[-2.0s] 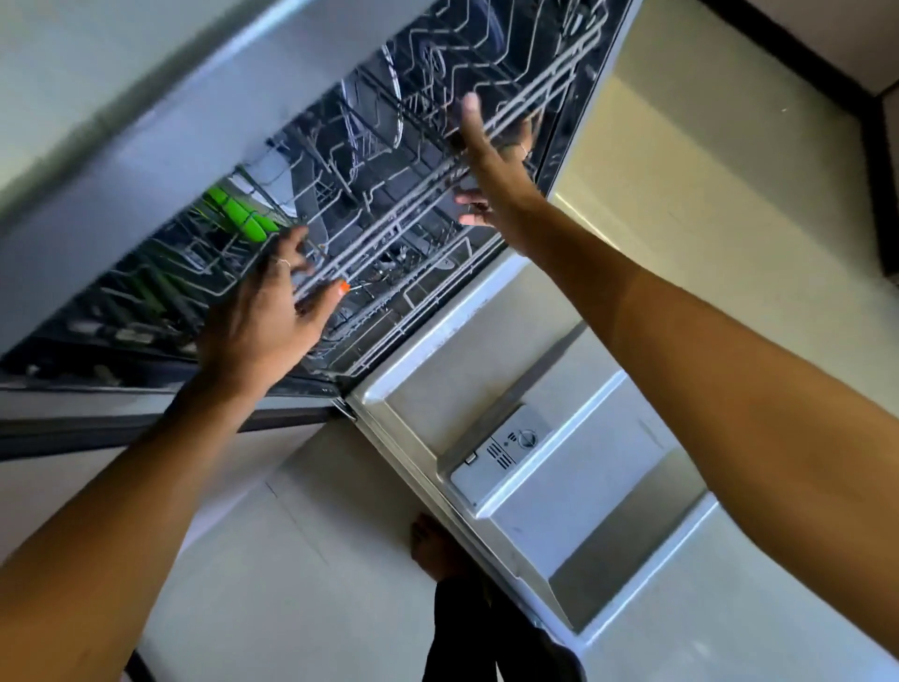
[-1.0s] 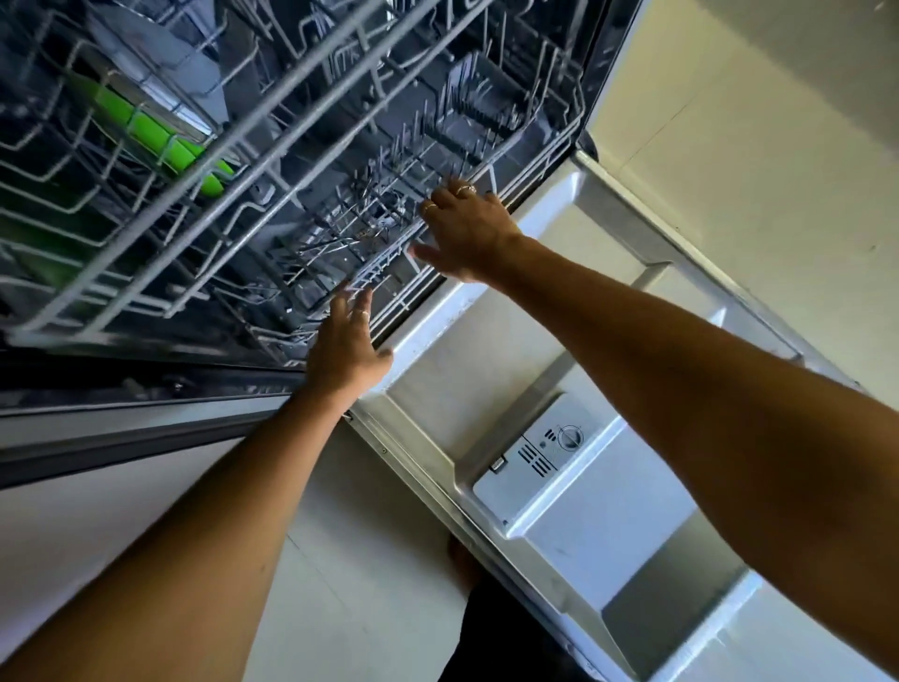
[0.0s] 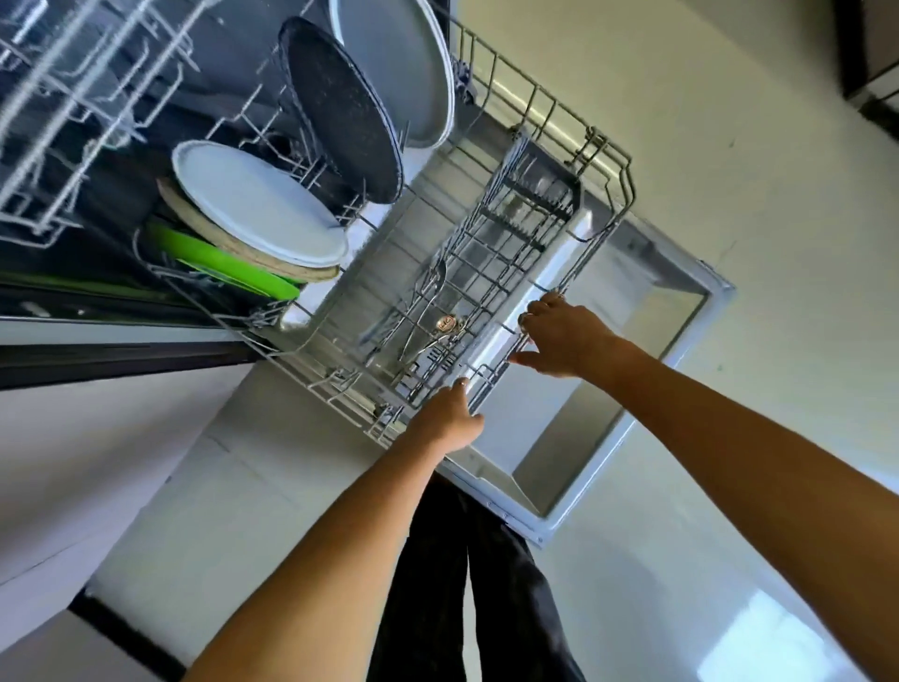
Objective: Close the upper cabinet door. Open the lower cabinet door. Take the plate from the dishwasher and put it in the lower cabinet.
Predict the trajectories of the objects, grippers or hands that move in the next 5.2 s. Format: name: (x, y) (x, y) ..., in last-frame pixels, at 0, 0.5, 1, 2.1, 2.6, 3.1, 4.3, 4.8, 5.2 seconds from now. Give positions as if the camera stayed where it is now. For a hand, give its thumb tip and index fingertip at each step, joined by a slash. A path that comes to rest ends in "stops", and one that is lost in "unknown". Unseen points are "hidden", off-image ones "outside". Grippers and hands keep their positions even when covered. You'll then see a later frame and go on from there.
large wire dishwasher rack with plate tines: (407, 253) (431, 269) (438, 272) (476, 272) stops
beige cabinet door with black handle: (91, 471) (91, 471) (91, 471) (91, 471) (91, 471) outside outside (31, 512) (24, 517)
left hand: (479, 413)/(464, 374) (531, 473)/(492, 409) (536, 484)/(497, 418) (388, 428)/(362, 397) (103, 542)/(55, 509) outside outside unknown
right hand: (508, 353)/(524, 322) (546, 381)/(562, 358) (541, 388)/(547, 381) (430, 396)/(443, 372) (304, 506)/(318, 471) outside unknown

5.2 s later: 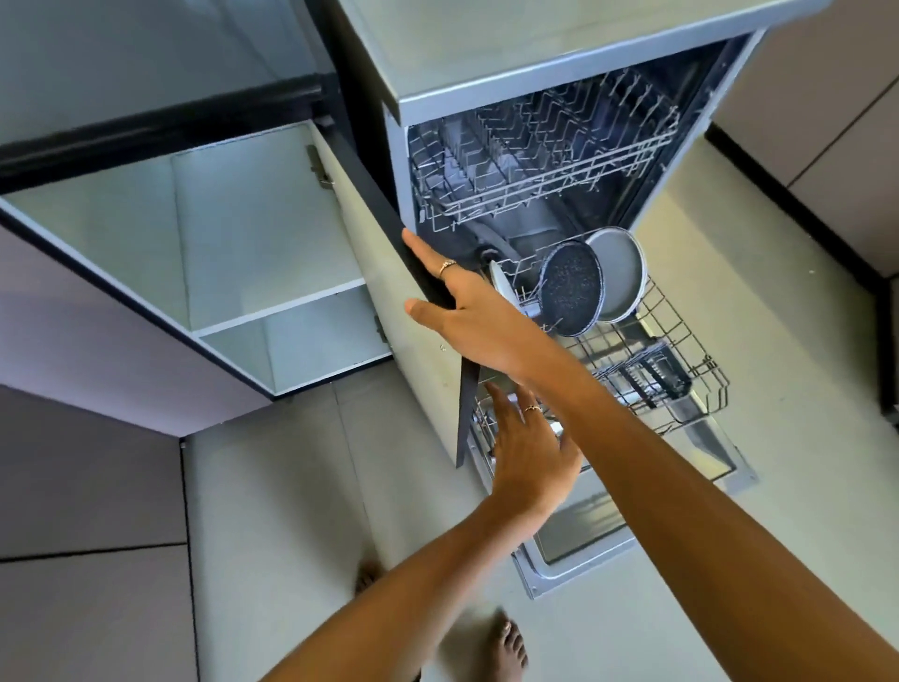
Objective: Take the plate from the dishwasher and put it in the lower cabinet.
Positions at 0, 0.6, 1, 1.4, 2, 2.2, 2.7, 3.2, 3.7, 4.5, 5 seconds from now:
beige cabinet door with black handle: (405, 295) (363, 290) stops
white plate: (504, 287) (504, 287) (504, 287) (504, 287) (504, 287) (504, 287) (512, 288) (538, 293) (611, 386) (388, 500) (332, 383)
tan speckled plate: (495, 305) (495, 305) (495, 305) (495, 305) (495, 305) (495, 305) (493, 285) (518, 286) (579, 399) (344, 497) (243, 409)
right hand: (411, 303)/(401, 229) (570, 291)/(558, 294) (549, 323)/(541, 336) (542, 344)/(538, 350) (516, 332)/(501, 298) (514, 324)/(506, 291) (519, 301)/(513, 277) (534, 295)/(557, 278) (619, 392)/(637, 368) (375, 492)/(375, 471) (304, 411)/(310, 386)

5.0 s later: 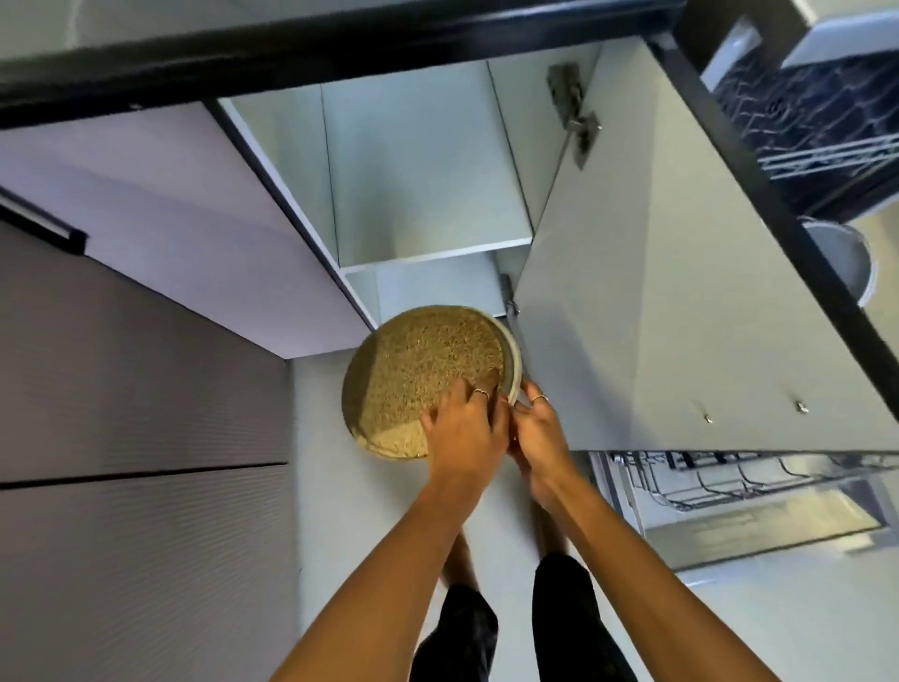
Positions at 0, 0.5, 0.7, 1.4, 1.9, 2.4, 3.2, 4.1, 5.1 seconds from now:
white plate: (508, 363) (432, 245) (433, 210) hidden hidden hidden hidden hidden hidden
tan speckled plate: (424, 380) (434, 224) (434, 187) (441, 139) stops
dark speckled plate: (763, 282) (763, 282) (763, 282) (763, 282) (763, 282) (763, 282) (763, 282) (763, 282) (772, 305)
grey plate with white rim: (840, 260) (840, 260) (840, 260) (840, 260) (840, 260) (840, 260) (840, 260) (840, 260) (862, 288)
left hand: (500, 393)/(493, 375) (474, 277)/(480, 254) (465, 241)/(465, 212) (462, 230)/(452, 201) (471, 334)/(459, 303) (517, 446)/(511, 412) (721, 526)/(702, 493) (837, 370)/(822, 332) (790, 279)/(808, 287)
right hand: (499, 400)/(501, 368) (478, 264)/(480, 248) (464, 221)/(470, 214) (482, 158)/(480, 159) (491, 306)/(486, 303) (547, 461)/(532, 445) (731, 502)/(708, 484) (844, 398)/(832, 388) (898, 293)/(887, 295)

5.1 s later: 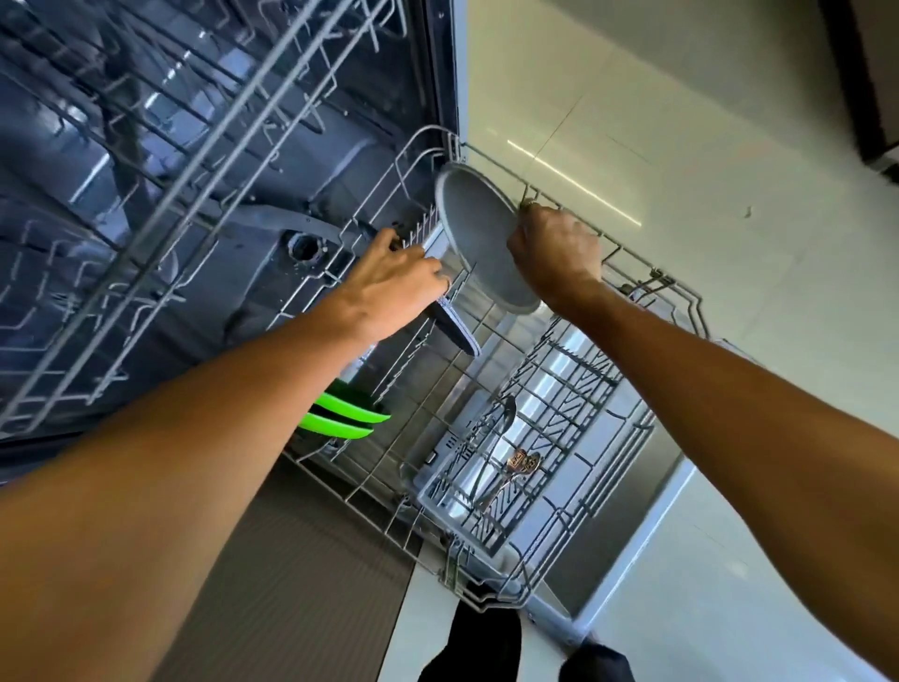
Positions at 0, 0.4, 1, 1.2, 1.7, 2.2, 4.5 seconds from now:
dark speckled plate: (435, 309) (557, 310) (694, 513) (706, 642) outside outside hidden
grey plate with white rim: (487, 239) (688, 350) (714, 408) outside hidden hidden hidden
left hand: (407, 295)/(438, 279) (533, 223)/(521, 249) (592, 453)/(572, 468) (578, 616)/(563, 621) outside outside outside
right hand: (528, 215)/(526, 214) (696, 230)/(677, 258) (807, 449)/(781, 439) (781, 565)/(759, 563) outside outside outside

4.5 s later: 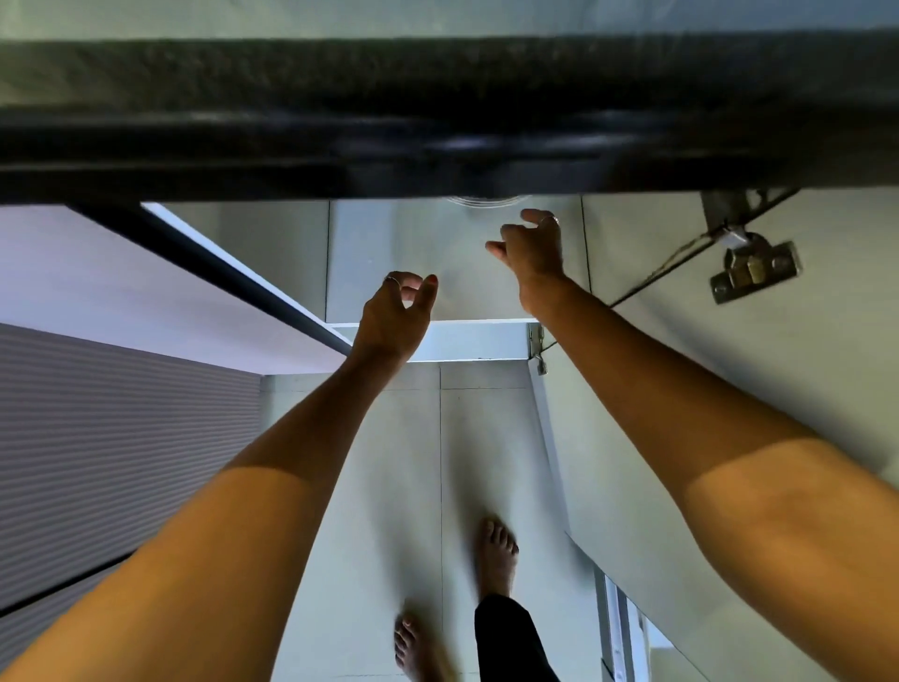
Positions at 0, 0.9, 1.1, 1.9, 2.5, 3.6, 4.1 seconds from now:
pair of green plates: (695, 398) (695, 398) (695, 398) (695, 398) (696, 394) (816, 609) outside
left hand: (432, 275)/(422, 283) (549, 644)/(529, 601) outside/(620, 664) (884, 679)/(844, 643) (789, 547)/(756, 517) (791, 634)/(814, 676) outside
right hand: (501, 234)/(516, 215) (562, 644)/(546, 637) (653, 681)/(629, 671) (839, 626)/(812, 619) (737, 465)/(751, 413) outside outside

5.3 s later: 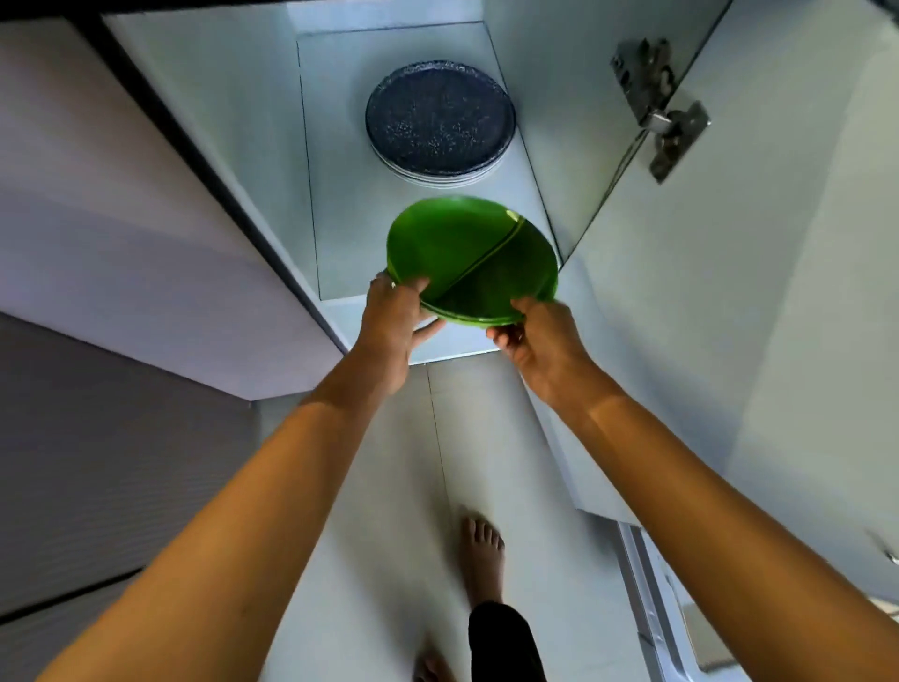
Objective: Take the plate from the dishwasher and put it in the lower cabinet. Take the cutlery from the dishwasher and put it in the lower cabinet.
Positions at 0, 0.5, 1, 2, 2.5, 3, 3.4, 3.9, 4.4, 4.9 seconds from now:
pair of green plates: (472, 260) (458, 137) (447, 110) (447, 110) hidden hidden hidden hidden hidden hidden
copper spoon: hidden hidden hidden hidden (817, 511) (817, 511) (817, 511) (777, 497) (811, 509) outside
steel spoon: (797, 463) (797, 463) (797, 463) (797, 463) (797, 463) (797, 463) (797, 463) (797, 463) (797, 466) (852, 527)
left hand: (420, 282)/(413, 269) (406, 222)/(401, 219) (415, 259)/(411, 250) (716, 642)/(695, 629) outside/(851, 665) (854, 582)/(816, 554) (786, 534)/(762, 511) (760, 492)/(747, 478) (754, 484)/(746, 492) (828, 533)/(827, 543)
right hand: (514, 310)/(500, 300) (475, 168)/(477, 162) (469, 224)/(467, 216) outside outside outside/(863, 560) (830, 534)/(795, 504) (789, 516)/(769, 479) (820, 525)/(800, 499) outside

